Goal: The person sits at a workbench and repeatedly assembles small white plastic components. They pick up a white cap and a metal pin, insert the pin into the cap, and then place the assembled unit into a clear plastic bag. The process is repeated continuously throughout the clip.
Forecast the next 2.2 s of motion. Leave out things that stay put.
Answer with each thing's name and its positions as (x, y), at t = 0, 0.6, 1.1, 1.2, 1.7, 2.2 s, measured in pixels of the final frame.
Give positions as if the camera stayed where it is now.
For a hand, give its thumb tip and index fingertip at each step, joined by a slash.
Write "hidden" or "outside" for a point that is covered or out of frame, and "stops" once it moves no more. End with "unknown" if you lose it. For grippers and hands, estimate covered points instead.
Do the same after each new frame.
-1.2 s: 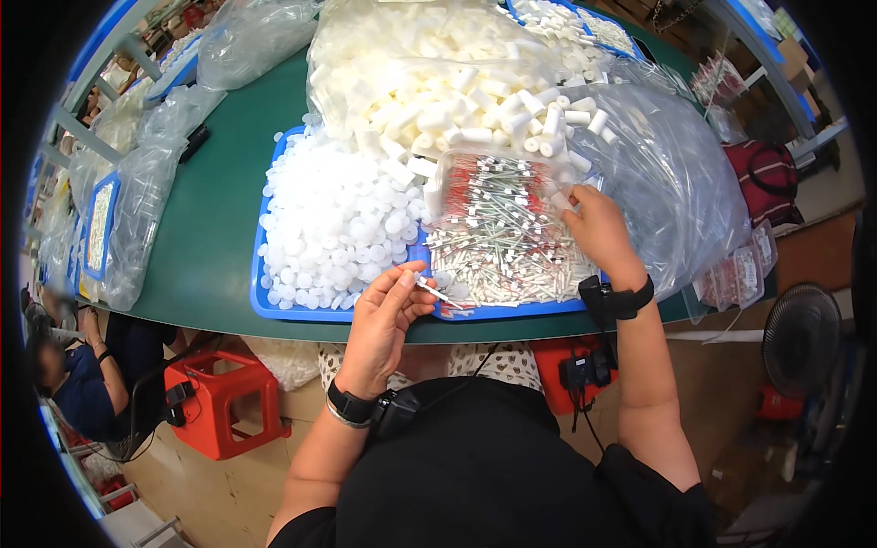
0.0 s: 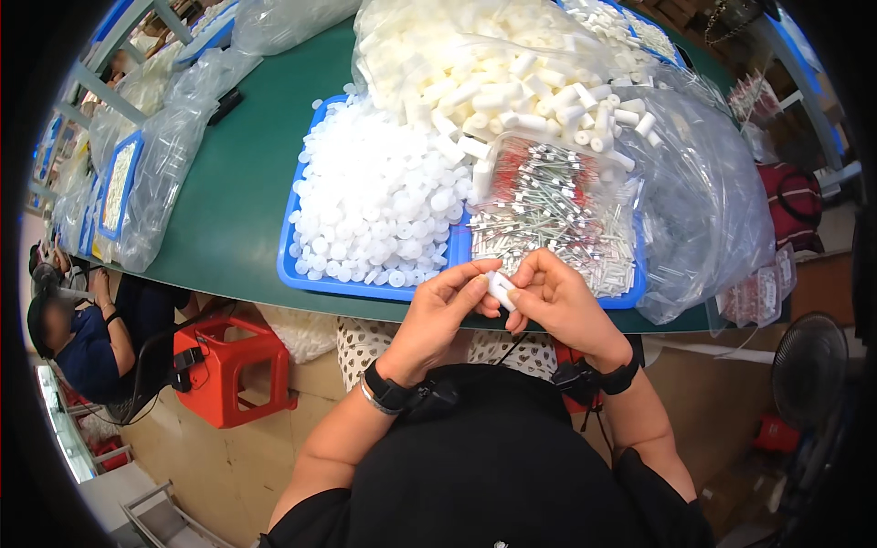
metal pin with white cap: (495, 284) (483, 291) (487, 289) (484, 288) (471, 283) hidden
white cylindrical sleeve: (503, 290) (486, 294) (493, 290) (491, 289) (484, 283) (483, 319)
clear plastic tube: hidden hidden (527, 293) (524, 291) (501, 286) (491, 319)
left hand: (484, 284)/(495, 267) (484, 281)/(490, 267) (485, 271)/(499, 278) (483, 272)/(494, 278) (479, 275)/(486, 273) (505, 328)/(512, 280)
right hand: (513, 290)/(516, 283) (649, 217)/(658, 213) (532, 304)/(538, 282) (529, 301)/(535, 278) (505, 306)/(513, 286) (492, 329)/(488, 311)

